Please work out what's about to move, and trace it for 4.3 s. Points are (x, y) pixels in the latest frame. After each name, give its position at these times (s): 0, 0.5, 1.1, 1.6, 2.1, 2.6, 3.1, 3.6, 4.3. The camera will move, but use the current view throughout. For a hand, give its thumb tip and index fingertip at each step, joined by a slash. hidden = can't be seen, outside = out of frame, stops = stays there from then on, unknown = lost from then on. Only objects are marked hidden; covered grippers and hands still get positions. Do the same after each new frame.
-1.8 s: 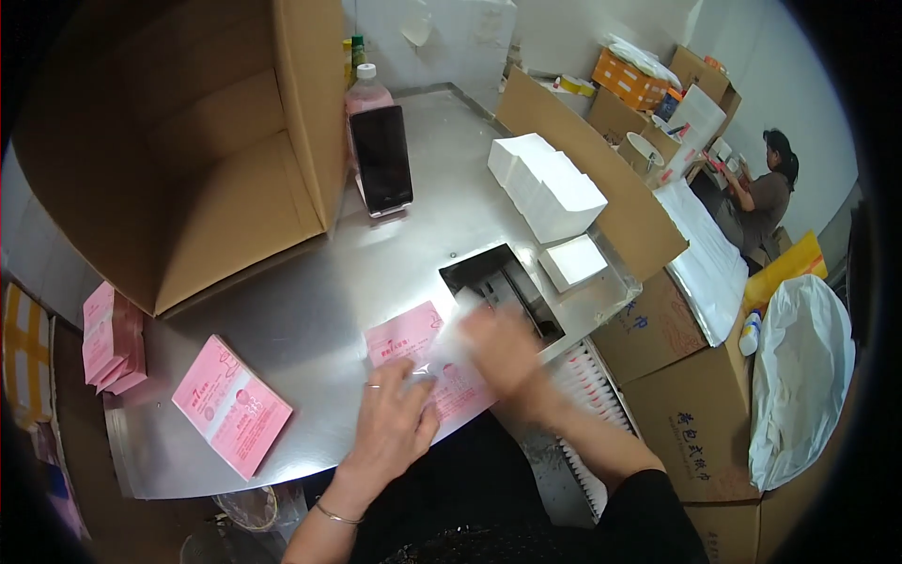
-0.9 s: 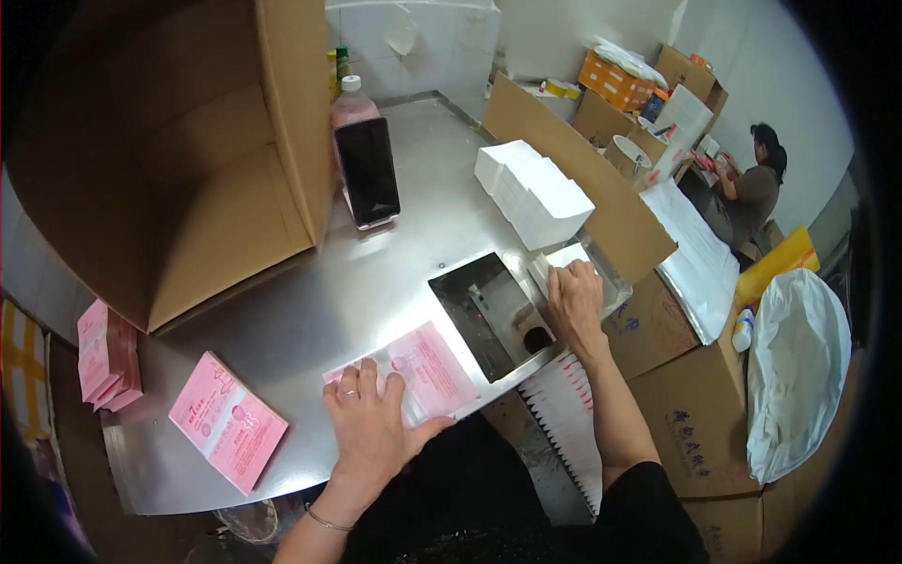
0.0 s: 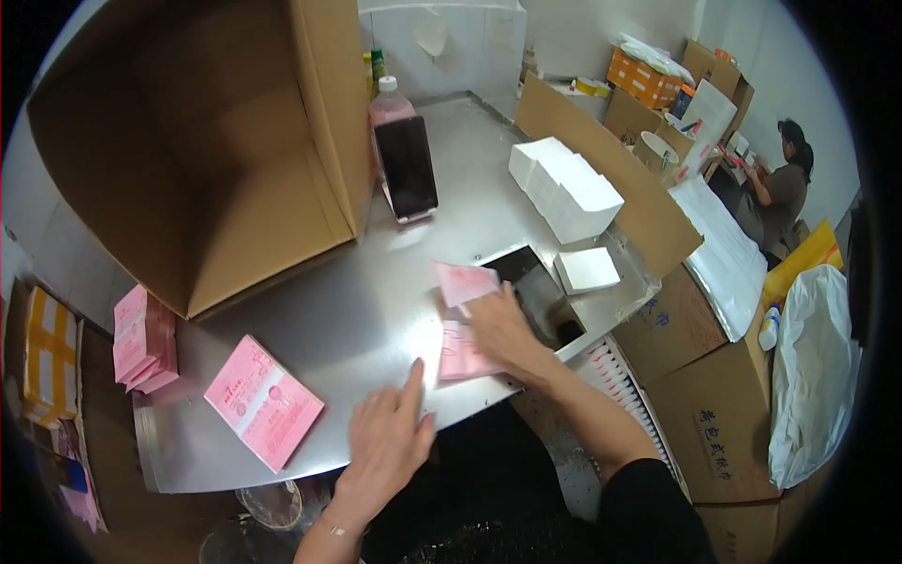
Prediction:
pink plastic tissue wrapper: (469, 321) (536, 309) hidden hidden hidden hidden hidden hidden hidden
pink plastic tissue wrapper: (264, 400) (263, 394) (447, 368) (441, 363) (456, 354) (467, 364) (518, 314) (546, 317) hidden
pink plastic tissue wrapper: hidden hidden (260, 400) (260, 400) (260, 400) (260, 400) (260, 400) (270, 374) (251, 368)
thin stack of white tissues: (588, 269) (588, 269) (588, 269) (588, 269) (588, 269) (588, 269) (588, 269) (646, 200) (596, 185)
white folded tissue bundle: hidden (588, 261) (452, 365) (440, 355) (442, 387) hidden hidden hidden hidden
white folded tissue bundle: hidden hidden hidden hidden (582, 271) (466, 365) hidden hidden hidden
left hand: (429, 421)/(420, 366) (258, 431)/(250, 418) (449, 413)/(444, 372) (445, 395)/(427, 353) (469, 399)/(430, 360) (459, 405)/(452, 345) (318, 423)/(308, 397) (265, 400)/(246, 376) (270, 393)/(266, 391)
right hand: (471, 323)/(466, 307) (575, 272)/(583, 274) (494, 384)/(480, 364) (544, 305)/(551, 286) (587, 279)/(586, 274) (464, 387)/(453, 362) (543, 304)/(549, 295) (637, 220)/(639, 216) (573, 206)/(582, 207)

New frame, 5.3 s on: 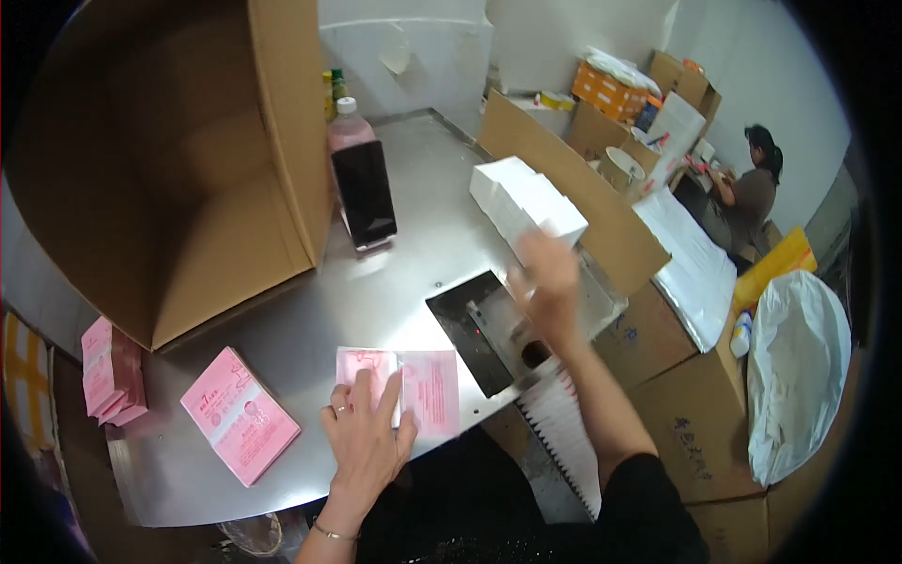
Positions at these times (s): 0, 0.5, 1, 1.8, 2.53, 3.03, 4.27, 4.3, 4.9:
pink plastic tissue wrapper: (399, 391) (407, 384) (411, 385) (419, 397) (491, 346) (491, 346) hidden hidden hidden
pink plastic tissue wrapper: (240, 415) (240, 415) (240, 415) (240, 415) (237, 404) (378, 387) (424, 389) (423, 388) (428, 350)
stack of white folded tissues: (551, 226) (556, 267) stops
white folded tissue bundle: hidden hidden (554, 264) (474, 310) hidden hidden hidden hidden hidden
white folded tissue bundle: hidden hidden hidden hidden hidden (557, 265) (424, 414) (429, 412) hidden
left hand: (416, 421)/(396, 384) (425, 415)/(396, 389) (427, 419)/(396, 396) (421, 424)/(408, 395) (272, 462)/(268, 450) (381, 435)/(387, 400) (435, 420)/(404, 398) (433, 416)/(406, 396) (410, 428)/(405, 370)
right hand: (504, 286)/(512, 261) (539, 284)/(556, 261) (554, 270)/(558, 269) (503, 349)/(492, 328) (529, 296)/(531, 291) (560, 278)/(558, 258) (557, 277)/(558, 267) (559, 276)/(560, 261) (430, 360)/(424, 343)

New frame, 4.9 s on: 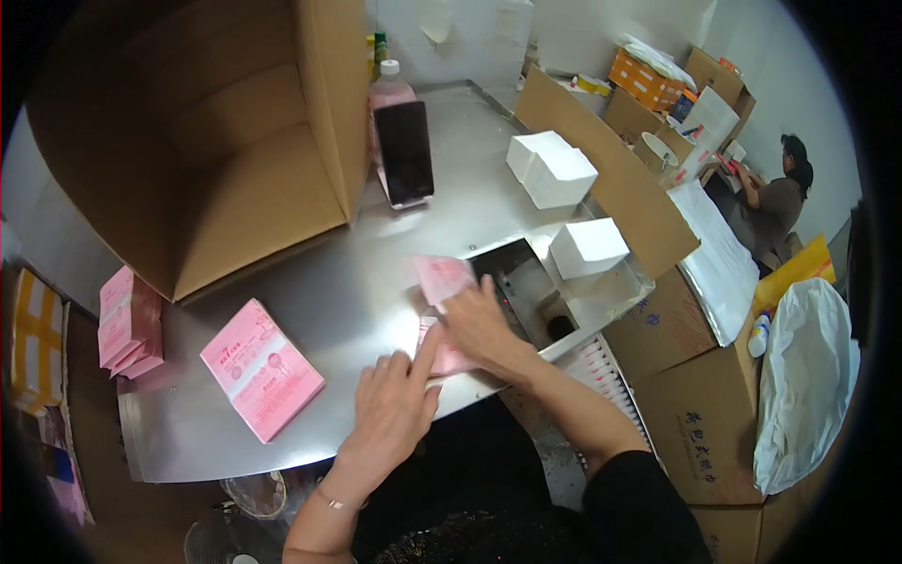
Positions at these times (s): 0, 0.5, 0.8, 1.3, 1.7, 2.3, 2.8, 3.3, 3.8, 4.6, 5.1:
pink plastic tissue wrapper: (448, 316) (528, 304) (528, 304) hidden hidden hidden hidden hidden hidden hidden hidden
pink plastic tissue wrapper: (262, 369) (258, 363) (335, 344) (423, 347) (425, 349) (446, 347) (508, 315) (544, 313) hidden hidden hidden
pink plastic tissue wrapper: hidden hidden (259, 369) (259, 369) (259, 369) (259, 369) (259, 369) (362, 341) (446, 367) (414, 353) (441, 371)
white folded tissue bundle: hidden hidden (578, 236) (498, 298) (420, 354) hidden hidden hidden hidden hidden hidden
white folded tissue bundle: hidden hidden hidden hidden (583, 239) (443, 358) hidden hidden hidden hidden hidden
white folded tissue bundle: hidden hidden hidden hidden hidden hidden hidden (564, 258) (536, 246) (409, 364) hidden
white folded tissue bundle: hidden hidden hidden hidden hidden hidden hidden hidden hidden (577, 252) (501, 283)
left hand: (427, 392)/(427, 331) (258, 404)/(250, 387) (358, 395)/(355, 374) (440, 390)/(418, 338) (444, 378)/(419, 343) (442, 398)/(439, 333) (329, 427)/(330, 419) (340, 392)/(343, 376) (423, 399)/(430, 375) (436, 390)/(403, 346) (433, 403)/(427, 366)
right hand: (450, 326)/(445, 308) (571, 251)/(576, 245) (581, 251)/(580, 234) (428, 374)/(422, 354) (570, 254)/(575, 248) (445, 386)/(431, 357) (528, 293)/(526, 282) (570, 256)/(574, 264) (535, 280)/(530, 249) (568, 262)/(574, 257) (516, 325)/(507, 303)

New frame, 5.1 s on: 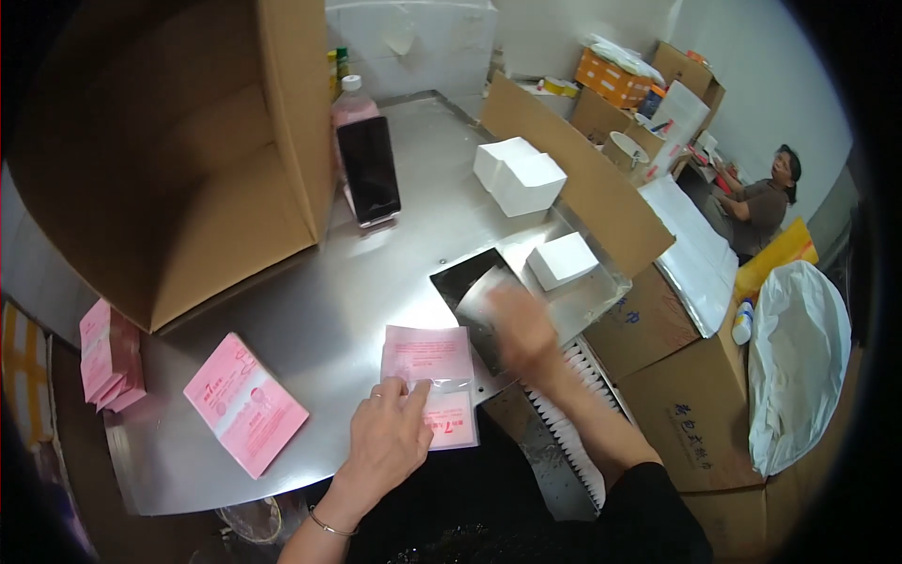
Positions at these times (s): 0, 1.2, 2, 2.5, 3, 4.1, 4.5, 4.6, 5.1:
pink plastic tissue wrapper: (428, 386) (519, 317) hidden hidden hidden hidden hidden hidden hidden
pink plastic tissue wrapper: (245, 403) (280, 373) (422, 369) (432, 366) (430, 368) (526, 329) hidden hidden hidden
pink plastic tissue wrapper: hidden hidden (249, 407) (249, 407) (249, 407) (433, 373) (422, 352) (416, 358) (415, 361)
stack of white folded tissues: (562, 261) (562, 261) (562, 261) (562, 261) (562, 261) (554, 266) (543, 276) (543, 276) (561, 263)
white folded tissue bundle: hidden (557, 254) (416, 364) hidden hidden hidden hidden hidden hidden
white folded tissue bundle: hidden hidden hidden (553, 262) (423, 390) hidden hidden hidden hidden
left hand: (422, 419)/(413, 383) (304, 420)/(298, 389) (434, 404)/(416, 363) (454, 407)/(417, 371) (425, 413)/(416, 359) (421, 414)/(429, 396) (445, 411)/(421, 355) (431, 403)/(410, 354) (442, 399)/(412, 357)
right hand: (500, 337)/(490, 315) (559, 265)/(559, 258) (540, 279)/(546, 268) (551, 271)/(554, 274) (439, 406)/(423, 385) (555, 277)/(554, 258) (419, 380)/(414, 364) (425, 379)/(420, 368) (552, 273)/(558, 278)

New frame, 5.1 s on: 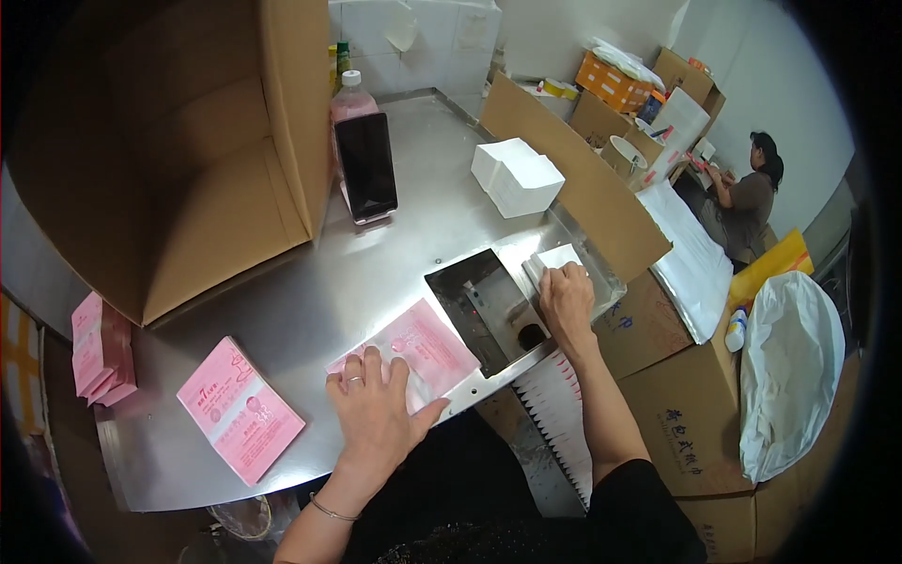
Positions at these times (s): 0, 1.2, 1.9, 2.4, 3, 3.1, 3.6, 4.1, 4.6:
pink plastic tissue wrapper: (404, 361) (475, 327) (475, 327) hidden hidden hidden hidden hidden hidden
pink plastic tissue wrapper: (240, 409) (240, 403) (396, 369) (392, 382) (408, 377) (403, 373) (406, 366) (411, 370) (469, 303)
stack of white folded tissues: (517, 178) (517, 178) (517, 178) (506, 177) (547, 247) stops
white folded tissue bundle: hidden hidden hidden hidden hidden hidden (554, 243) (412, 390) hidden
left hand: (432, 399)/(402, 357) (281, 450)/(276, 432) (413, 417)/(382, 365) (412, 408)/(385, 370) (430, 405)/(403, 365) (423, 402)/(399, 364) (427, 406)/(384, 377) (410, 417)/(397, 370) (391, 444)/(394, 427)
right hand: (544, 275)/(550, 280) (512, 302)/(518, 289) (405, 395)/(390, 371) (511, 148)/(506, 139) (525, 205)/(535, 218) (531, 205)/(536, 209) (551, 254)/(560, 258) (451, 407)/(435, 384) (474, 321)/(474, 314)

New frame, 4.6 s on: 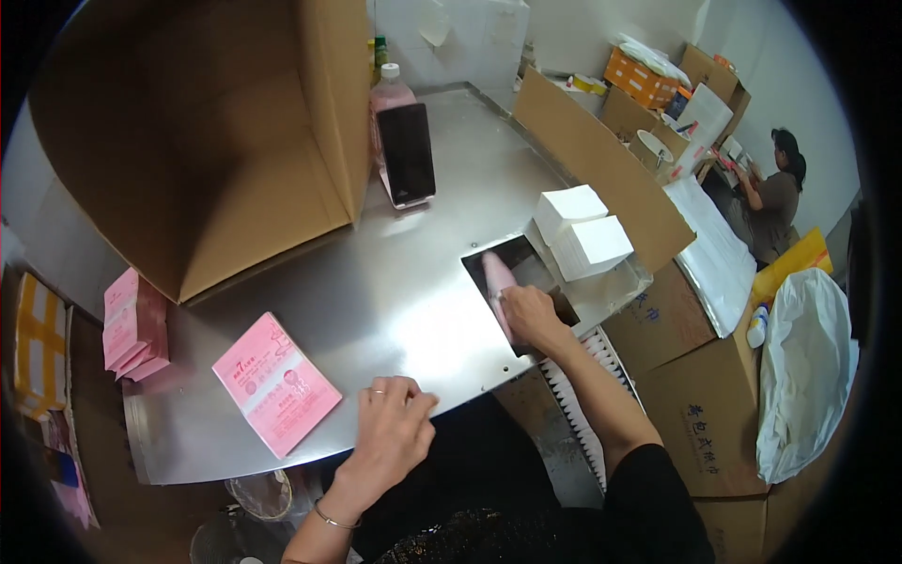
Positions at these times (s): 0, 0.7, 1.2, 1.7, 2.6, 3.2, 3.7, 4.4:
pink plastic tissue wrapper: (499, 289) (546, 319) hidden hidden hidden hidden hidden hidden
pink plastic tissue wrapper: (276, 384) (463, 360) (435, 351) (428, 343) (453, 351) (520, 298) (520, 298) hidden
pink plastic tissue wrapper: hidden (277, 385) (277, 385) (277, 385) (277, 385) (272, 376) (420, 354) (433, 352)
white folded tissue bundle: hidden (569, 249) (431, 344) hidden hidden hidden hidden hidden
white folded tissue bundle: hidden hidden hidden (584, 240) (455, 357) hidden hidden hidden
white folded tissue bundle: hidden hidden hidden hidden hidden hidden (585, 242) (430, 341)
left hand: (420, 420)/(424, 403) (446, 394)/(453, 370) (432, 382)/(419, 336) (455, 374)/(423, 335) (450, 396)/(445, 337) (312, 436)/(314, 420) (407, 398)/(417, 371) (435, 387)/(418, 344)
right hand: (503, 307)/(504, 300) (571, 268)/(570, 240) (459, 361)/(453, 349) (579, 250)/(583, 247) (451, 379)/(442, 359) (549, 279)/(549, 268) (588, 255)/(587, 245) (501, 327)/(496, 309)

